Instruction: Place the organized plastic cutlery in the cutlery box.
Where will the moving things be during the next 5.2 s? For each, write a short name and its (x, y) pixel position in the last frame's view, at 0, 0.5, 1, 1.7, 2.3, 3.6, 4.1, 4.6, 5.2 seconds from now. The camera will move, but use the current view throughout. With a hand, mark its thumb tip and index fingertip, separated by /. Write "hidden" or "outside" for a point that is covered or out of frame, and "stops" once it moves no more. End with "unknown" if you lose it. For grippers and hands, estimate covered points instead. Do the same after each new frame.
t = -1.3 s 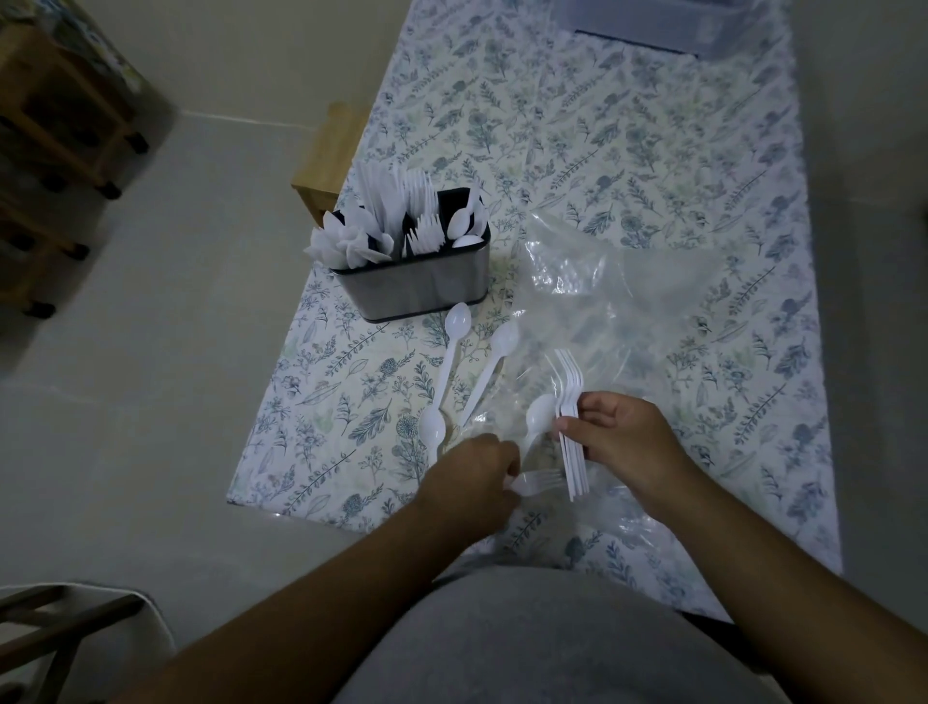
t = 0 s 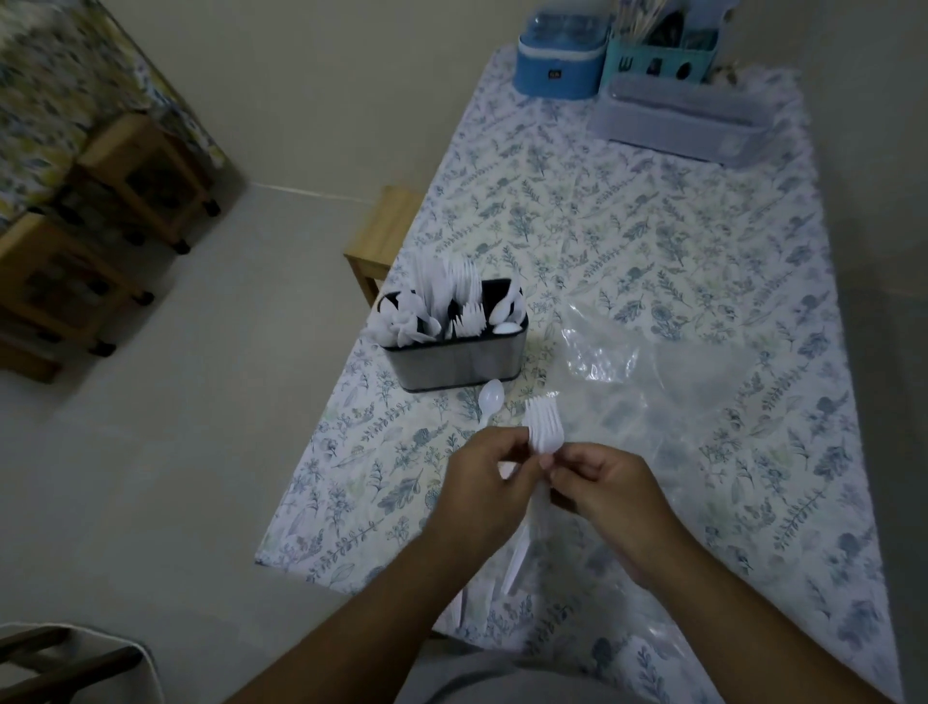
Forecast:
bunch of white plastic forks: (544, 450) (482, 270) (469, 301) stops
white plastic spoon: (487, 411) (487, 411) (487, 411) (487, 411) (487, 411) (486, 420) (565, 466) (540, 391) hidden
white plastic spoon: (521, 441) (521, 441) (521, 441) (521, 441) (521, 441) (584, 511) (571, 471) (540, 392) hidden
white plastic spoon: (463, 607) (463, 607) (463, 607) (547, 530) (583, 515) (584, 509) (571, 471) (539, 389) hidden
white plastic spoon: (519, 554) (519, 554) (519, 554) (519, 554) (551, 521) (584, 507) (572, 470) (539, 384) hidden
left hand: (544, 457)/(544, 448) (467, 279)/(470, 254) (437, 312)/(445, 252) (516, 473)/(517, 490) (564, 471)/(559, 488) (481, 446)/(479, 421) (558, 506)/(569, 455) (534, 375)/(548, 353) (494, 282)/(500, 247)
right hand: (547, 465)/(540, 446) (467, 277)/(470, 253) (505, 311)/(498, 270) (532, 503)/(523, 489) (554, 498)/(554, 469) (572, 470)/(561, 461) (576, 444)/(544, 444) (545, 374)/(540, 343) (522, 288)/(528, 264)

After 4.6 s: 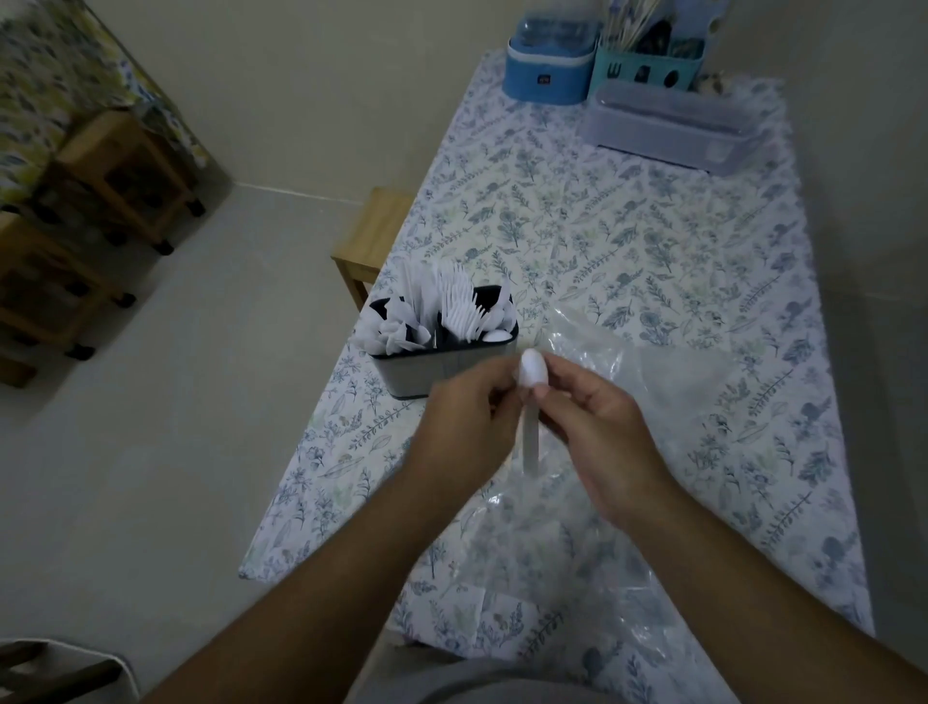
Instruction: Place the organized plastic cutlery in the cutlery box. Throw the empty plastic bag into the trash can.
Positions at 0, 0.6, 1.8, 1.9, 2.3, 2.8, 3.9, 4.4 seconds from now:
clear plastic bag: (594, 479) (594, 479) (609, 487) (614, 485) (618, 477) (623, 492) (626, 575) (919, 639)
left hand: (525, 387)/(539, 364) (485, 293)/(491, 257) (546, 522)/(549, 401) (583, 471)/(563, 400) (578, 363)/(564, 352) (540, 441)/(520, 412) (521, 470)/(524, 463) (835, 614)/(825, 587)
right hand: (536, 386)/(531, 354) (513, 298)/(518, 274) (622, 524)/(641, 428) (624, 481)/(639, 420) (670, 383)/(661, 382) (697, 475)/(701, 464) (692, 563)/(683, 522) outside

